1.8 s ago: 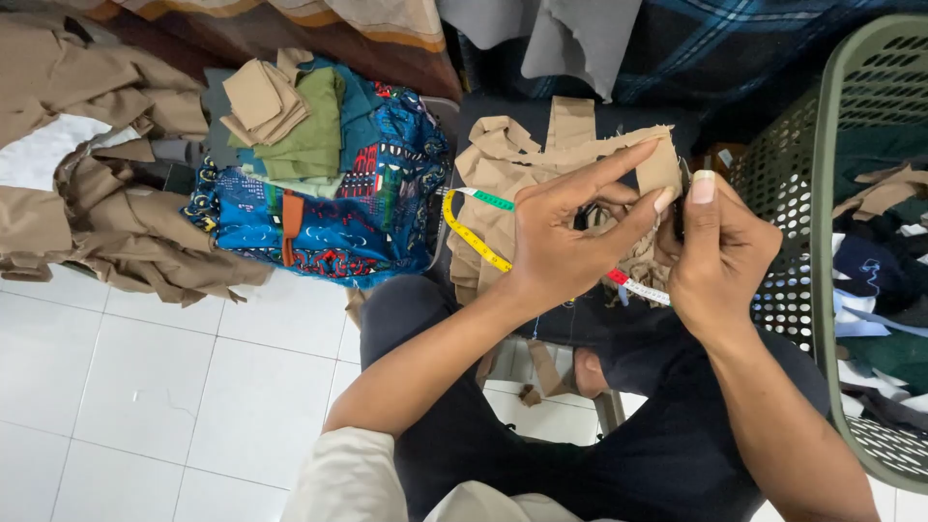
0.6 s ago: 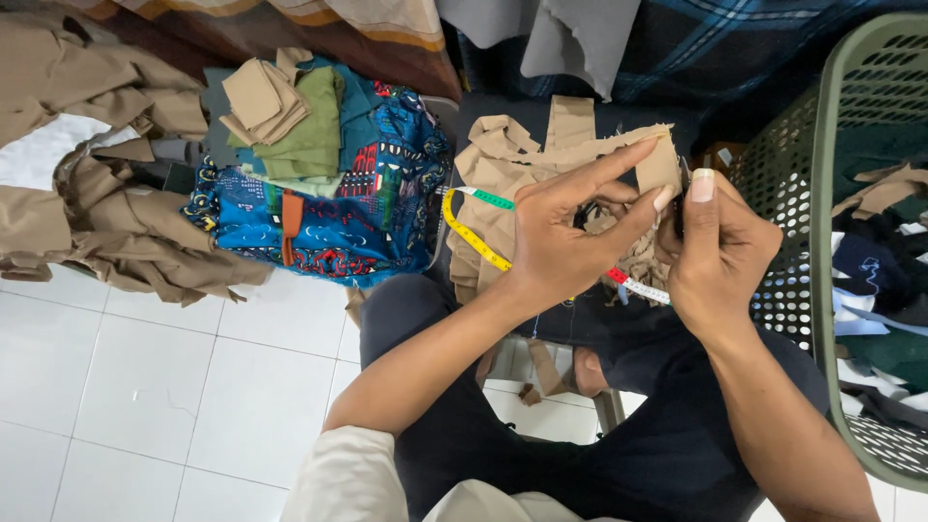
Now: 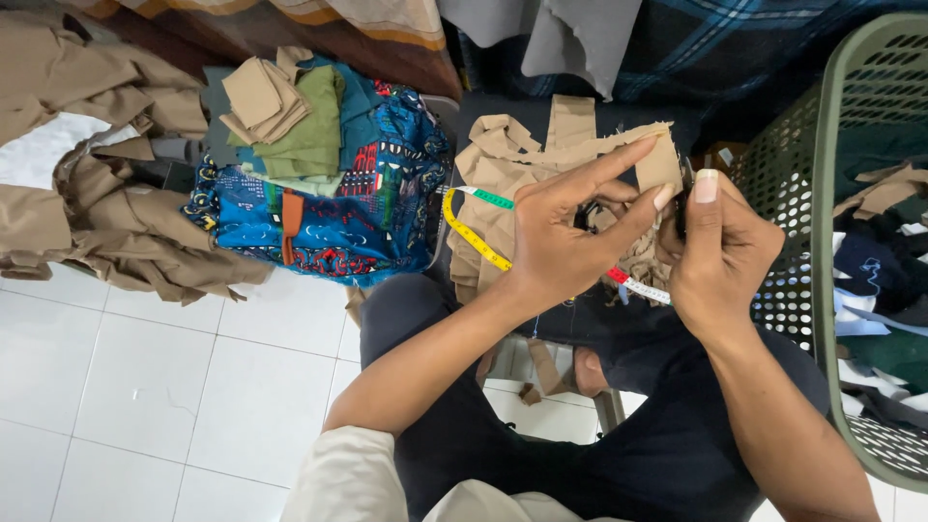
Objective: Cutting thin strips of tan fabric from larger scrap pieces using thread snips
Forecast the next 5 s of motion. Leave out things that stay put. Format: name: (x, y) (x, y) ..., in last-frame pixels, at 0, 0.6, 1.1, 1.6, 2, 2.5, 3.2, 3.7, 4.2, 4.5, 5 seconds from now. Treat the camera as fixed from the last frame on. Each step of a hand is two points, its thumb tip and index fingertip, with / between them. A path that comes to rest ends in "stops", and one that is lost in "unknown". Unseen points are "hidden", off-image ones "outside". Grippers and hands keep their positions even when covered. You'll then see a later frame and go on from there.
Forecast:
thread snips: (686, 197) (683, 196) (682, 197) (681, 198) (682, 197) (681, 198) (691, 201) (709, 190) (700, 211) stops
right hand: (708, 180)/(681, 258) (703, 178)/(671, 252) (703, 174)/(674, 251) (703, 177)/(672, 254) (705, 176)/(674, 253) (703, 176)/(673, 254) (711, 177)/(703, 253) (678, 180)/(687, 235) (735, 194)/(671, 193) (724, 182)/(688, 229) (719, 181)/(703, 255)

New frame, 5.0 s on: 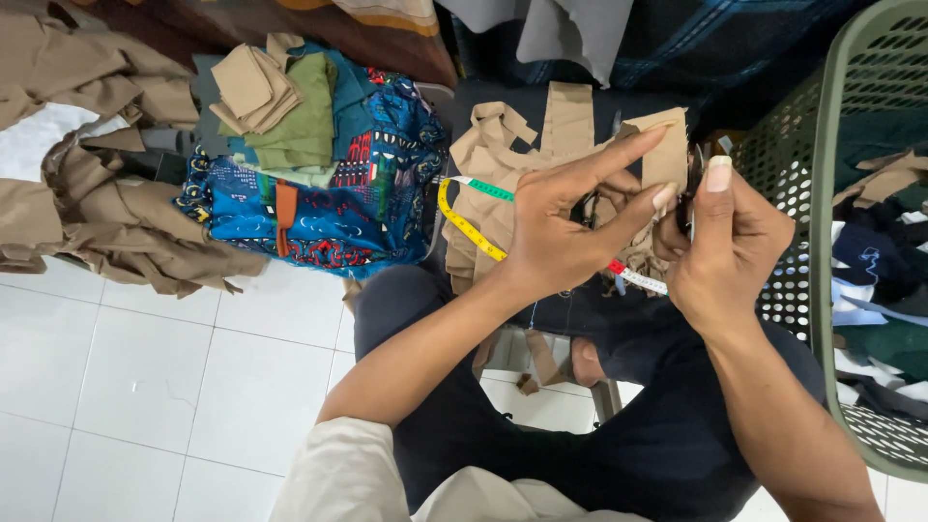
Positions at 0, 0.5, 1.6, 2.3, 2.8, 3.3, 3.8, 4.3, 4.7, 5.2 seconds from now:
thread snips: (693, 196) (690, 194) (691, 190) (693, 193) (692, 192) (696, 191) (699, 188) (697, 190) (697, 191) (724, 182)
right hand: (716, 170)/(700, 246) (715, 173)/(702, 249) (713, 166)/(680, 237) (719, 171)/(700, 250) (716, 169)/(689, 246) (722, 168)/(702, 247) (724, 165)/(688, 239) (720, 162)/(691, 238) (722, 163)/(686, 236) (771, 158)/(697, 165)

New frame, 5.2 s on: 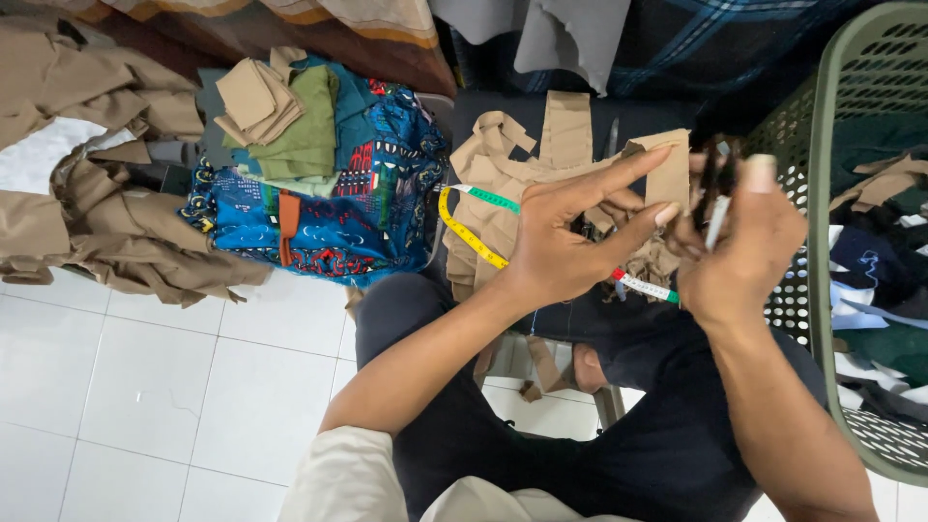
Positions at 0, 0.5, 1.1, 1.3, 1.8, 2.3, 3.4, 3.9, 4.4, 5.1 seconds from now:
long tan fabric strip: (667, 175) (681, 185) (661, 166) (661, 166) (663, 166) (662, 165) (631, 156) (640, 163) (647, 163) (651, 162)
thread snips: (716, 188) (771, 181) (693, 196) (691, 191) (691, 192) (687, 190) (704, 207) (689, 210) (688, 205) (689, 201)
left hand: (669, 213)/(661, 150) (678, 230)/(677, 162) (660, 214)/(646, 133) (662, 215)/(645, 135) (664, 213)/(646, 134) (664, 213)/(646, 134) (629, 170)/(616, 107) (650, 200)/(631, 126) (656, 195)/(636, 127) (660, 196)/(636, 126)
right hand: (760, 165)/(690, 172) (720, 161)/(712, 189) (711, 180)/(702, 249) (710, 178)/(705, 249) (709, 178)/(691, 243) (705, 177)/(673, 231) (662, 197)/(669, 213) (706, 187)/(653, 197) (711, 182)/(671, 222) (701, 178)/(663, 222)

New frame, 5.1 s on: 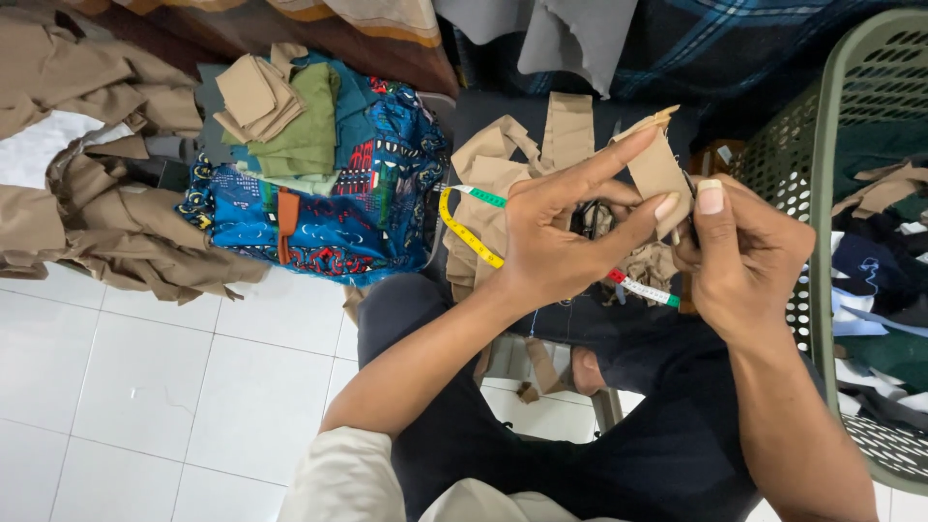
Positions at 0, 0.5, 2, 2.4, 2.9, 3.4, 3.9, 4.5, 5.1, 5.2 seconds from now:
left hand: (665, 204)/(643, 133) (666, 204)/(645, 133) (671, 210)/(659, 139) stops
right hand: (706, 186)/(667, 229) (711, 185)/(692, 254) (713, 184)/(691, 253) (713, 182)/(692, 254) (713, 182)/(693, 254) (712, 181)/(693, 251) (711, 181)/(693, 256) (710, 181)/(685, 250) (708, 182)/(694, 254) (708, 182)/(683, 248)

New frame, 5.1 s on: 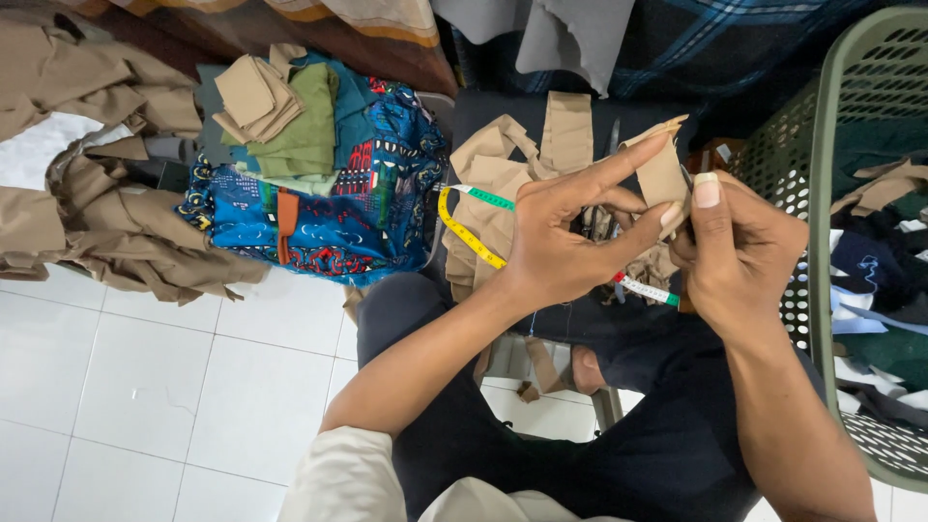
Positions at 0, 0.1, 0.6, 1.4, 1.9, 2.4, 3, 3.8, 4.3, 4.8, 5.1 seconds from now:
long tan fabric strip: (661, 177) (661, 177) (663, 176) (636, 156) (645, 166) (651, 168) (653, 170) (655, 171) (655, 168) (646, 161) (643, 160)
thread snips: (689, 200) (689, 200) (690, 198) (704, 213) (683, 210) (683, 204) (683, 203) (686, 200) (724, 206) (699, 207) (687, 207)
left hand: (669, 211)/(660, 138) (671, 210)/(661, 139) (669, 211)/(658, 139) (646, 185)/(637, 121) (658, 202)/(646, 124) (663, 203)/(649, 125) (665, 205)/(649, 128) (667, 206)/(652, 130) (662, 207)/(653, 135) (660, 201)/(641, 121) (659, 201)/(636, 120)
right hand: (706, 180)/(692, 252) (705, 180)/(680, 246) (707, 177)/(681, 245) (666, 202)/(671, 227) (703, 192)/(703, 259) (705, 187)/(693, 259) (702, 186)/(685, 261) (706, 186)/(693, 259) (680, 189)/(678, 216) (713, 185)/(673, 226) (706, 184)/(693, 257)

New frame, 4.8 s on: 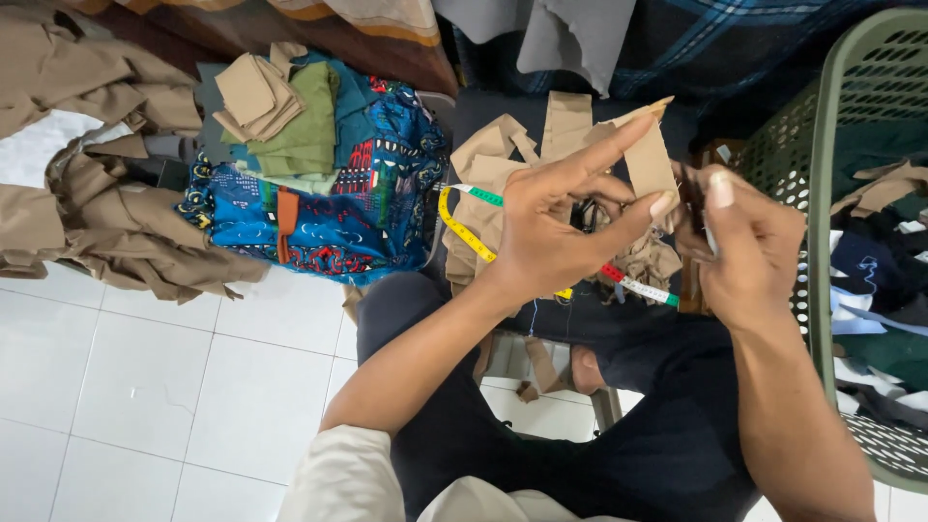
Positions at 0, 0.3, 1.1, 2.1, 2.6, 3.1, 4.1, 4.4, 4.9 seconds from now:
long tan fabric strip: (648, 161) (645, 160) (647, 160) (650, 162) (644, 150) (583, 128) (595, 96) (630, 160) (653, 175)
thread snips: (700, 207) (688, 207) (684, 203) (691, 199) (708, 205) (690, 210) (796, 136) (745, 154) (700, 176)
left hand: (662, 201)/(643, 121) (660, 200)/(639, 119) (662, 198)/(638, 123) (666, 201)/(642, 124) (644, 192)/(637, 95) (542, 98)/(514, 26) (400, 52)/(377, 12) (524, 112)/(487, 87) (643, 152)/(652, 207)
right hand: (715, 185)/(674, 226) (707, 184)/(694, 257) (702, 184)/(690, 260) (713, 183)/(702, 256) (671, 187)/(673, 216) (648, 206)/(650, 223) (754, 136)/(760, 162) (697, 157)/(700, 174) (656, 172)/(652, 184)

